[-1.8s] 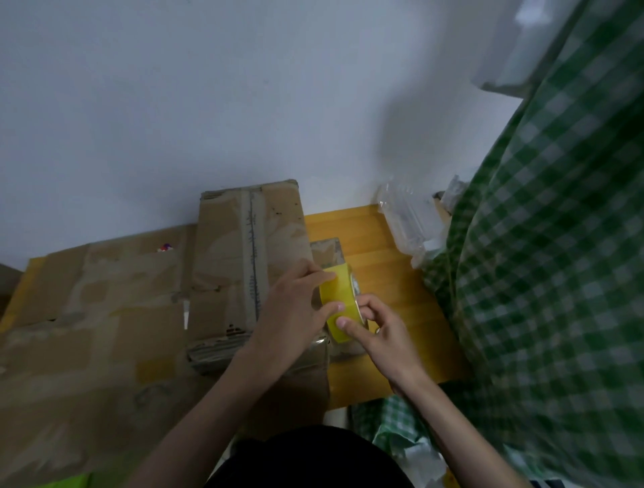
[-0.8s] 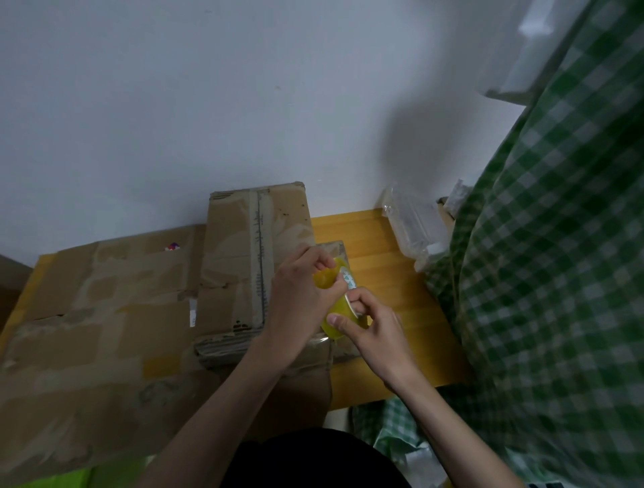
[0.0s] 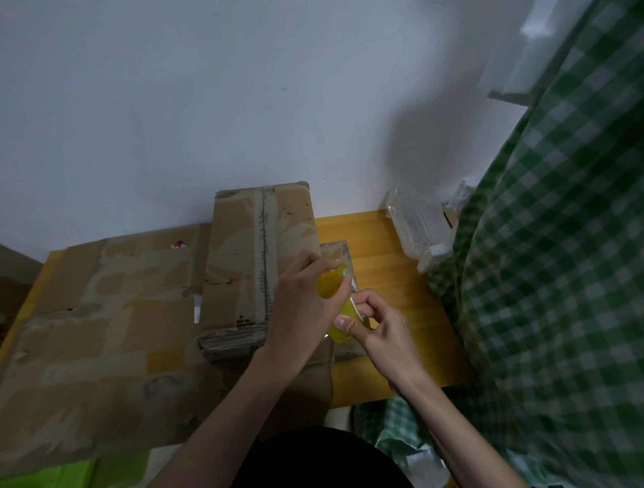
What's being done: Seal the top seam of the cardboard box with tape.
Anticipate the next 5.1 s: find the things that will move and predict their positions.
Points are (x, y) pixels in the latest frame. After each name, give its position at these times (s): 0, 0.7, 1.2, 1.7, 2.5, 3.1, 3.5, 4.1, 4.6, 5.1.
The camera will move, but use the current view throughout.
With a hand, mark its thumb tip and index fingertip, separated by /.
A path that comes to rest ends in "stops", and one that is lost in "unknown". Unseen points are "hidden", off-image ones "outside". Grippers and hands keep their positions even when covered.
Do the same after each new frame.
yellow tape roll: (340, 304) (335, 310) (337, 318) (337, 332) (349, 331) (363, 341) (381, 341) (382, 305) (378, 295) (368, 295)
left hand: (347, 280)/(339, 265) (327, 275)/(330, 271) (321, 281)/(321, 283) (311, 304)/(309, 309) (327, 309)/(318, 294) (346, 314)/(334, 296) (371, 321)/(358, 304) (312, 314)/(318, 310) (323, 329)/(318, 323) (326, 339)/(311, 325)
right hand: (336, 319)/(349, 317) (338, 325)/(351, 317) (337, 328)/(346, 322) (343, 336)/(341, 331) (343, 311)/(348, 312) (357, 325)/(360, 321) (381, 327)/(385, 325) (381, 307)/(386, 297) (380, 311)/(369, 307) (318, 314)/(333, 320)

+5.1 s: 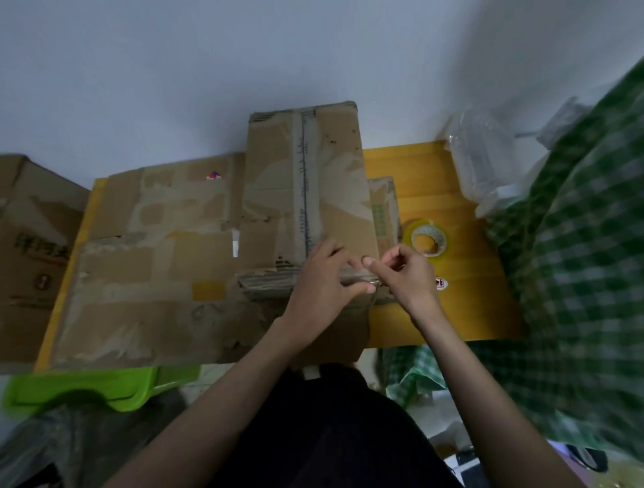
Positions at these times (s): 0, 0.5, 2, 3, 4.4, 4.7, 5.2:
brown cardboard box with taped seam: (307, 201) (308, 207) (307, 205) (313, 204) (246, 181) (239, 188) (243, 189)
left hand: (373, 288)/(357, 271) (245, 280)/(238, 279) (253, 294)/(248, 288) (268, 291)/(253, 283) (180, 194)/(123, 182) (193, 229)/(135, 224) (151, 221)/(110, 214)
right hand: (365, 259)/(381, 267) (365, 258)/(382, 269) (370, 291)/(368, 280) (373, 282)/(392, 273) (252, 256)/(262, 250) (250, 211)/(260, 223) (335, 142)/(345, 150)

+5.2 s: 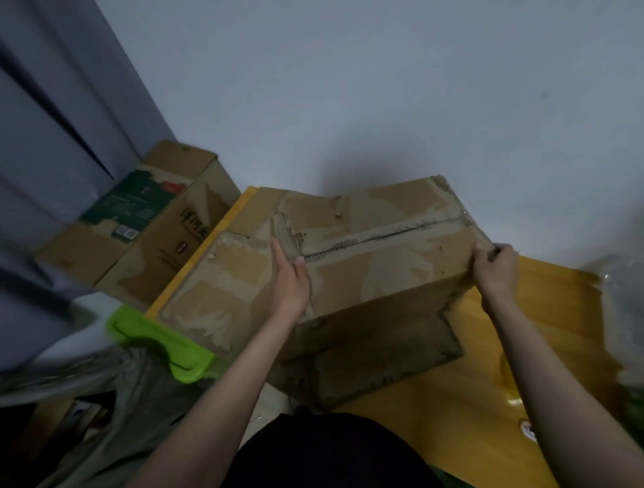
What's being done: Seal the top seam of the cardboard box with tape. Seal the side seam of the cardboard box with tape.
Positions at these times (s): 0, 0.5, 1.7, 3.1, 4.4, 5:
yellow tape roll: (512, 374) (512, 374) (544, 346) (519, 328) (520, 339) (504, 364)
brown cardboard box with taped seam: (377, 252) (375, 273) (359, 263) stops
left hand: (302, 252)/(274, 233) (317, 234)/(298, 206) (494, 345)/(503, 334) (480, 226)/(487, 229) (566, 236)/(567, 214) (552, 249)/(559, 228)
right hand: (480, 242)/(485, 252) (464, 328)/(470, 343) (538, 360)/(546, 355) (549, 332)/(529, 342) (521, 339)/(527, 339) (486, 353)/(493, 349)

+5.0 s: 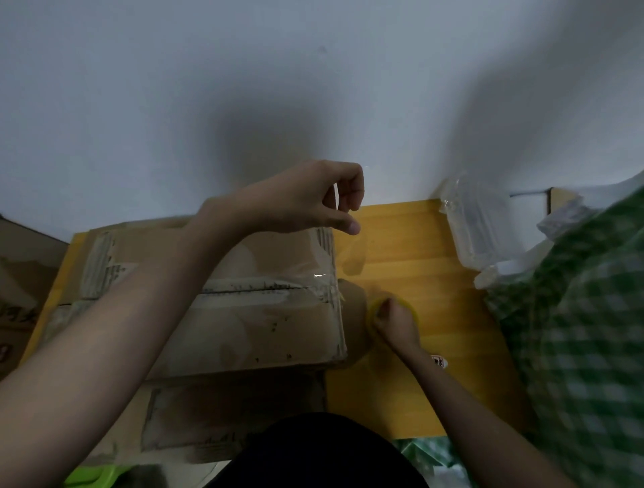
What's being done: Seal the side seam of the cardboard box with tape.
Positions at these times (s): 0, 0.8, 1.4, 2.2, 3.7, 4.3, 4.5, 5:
yellow tape roll: (392, 319) (392, 312) (391, 304) (391, 304) (370, 269) (368, 285) (371, 283) (366, 292)
left hand: (359, 229)/(357, 206) (335, 219)/(337, 208) (332, 231)/(339, 225) (334, 248)/(336, 241) (363, 251)/(367, 242) (371, 289)/(366, 230) (377, 315)/(375, 236) (363, 295)/(362, 240)
right hand: (375, 317)/(380, 310) (357, 292)/(353, 291) (337, 292)/(352, 293) (368, 309)/(370, 319) (376, 305)/(374, 281) (375, 321)/(362, 290) (381, 284)/(365, 271) (379, 308)/(363, 290)

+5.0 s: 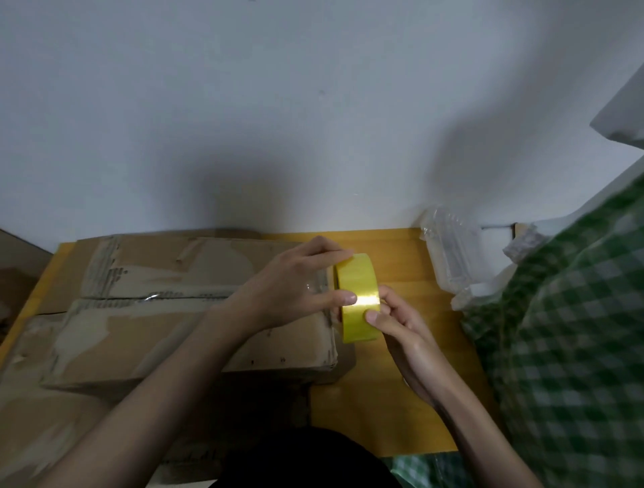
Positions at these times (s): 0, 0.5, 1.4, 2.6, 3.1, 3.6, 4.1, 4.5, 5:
yellow tape roll: (357, 297) (362, 299) (355, 311) (358, 307) (359, 304) (353, 302) (345, 292) (349, 301) (351, 306)
left hand: (356, 296)/(354, 251) (349, 290)/(352, 261) (339, 285)/(336, 277) (338, 282)/(333, 276) (339, 280)/(335, 278) (328, 270)/(327, 273) (319, 268)/(321, 258) (329, 271)/(324, 271) (328, 267)/(324, 275)
right hand: (369, 309)/(354, 296) (371, 295)/(352, 282) (365, 285)/(346, 314) (365, 303)/(349, 308) (366, 299)/(350, 308) (357, 293)/(340, 297) (342, 282)/(325, 284) (350, 289)/(332, 293) (351, 292)/(335, 295)

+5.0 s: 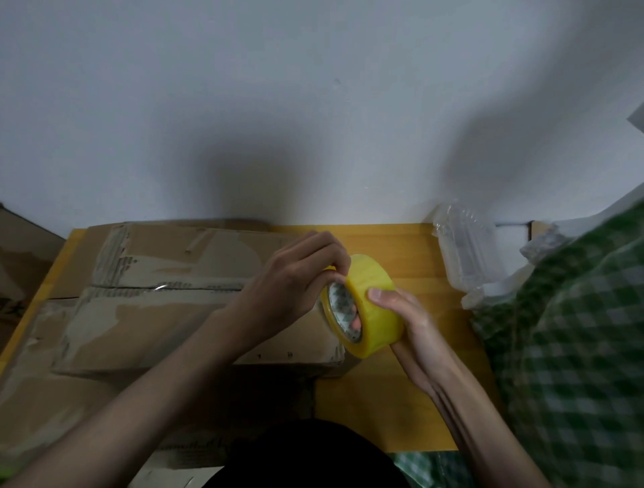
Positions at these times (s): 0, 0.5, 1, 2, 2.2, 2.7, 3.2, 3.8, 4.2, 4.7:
left hand: (340, 264)/(336, 272) (333, 274)/(330, 273) (323, 284)/(322, 288) (344, 271)/(345, 264) (346, 271)/(339, 266) (348, 267)/(340, 262) (338, 268)/(332, 261) (333, 272)/(329, 264) (330, 273)/(327, 271) (330, 276)/(324, 284)
right hand: (364, 291)/(346, 293) (359, 294)/(346, 304) (357, 306)/(341, 305) (352, 283)/(338, 292) (354, 280)/(336, 283) (364, 272)/(340, 267) (358, 274)/(336, 268) (350, 281)/(330, 277) (356, 285)/(332, 282) (352, 289)/(328, 283)

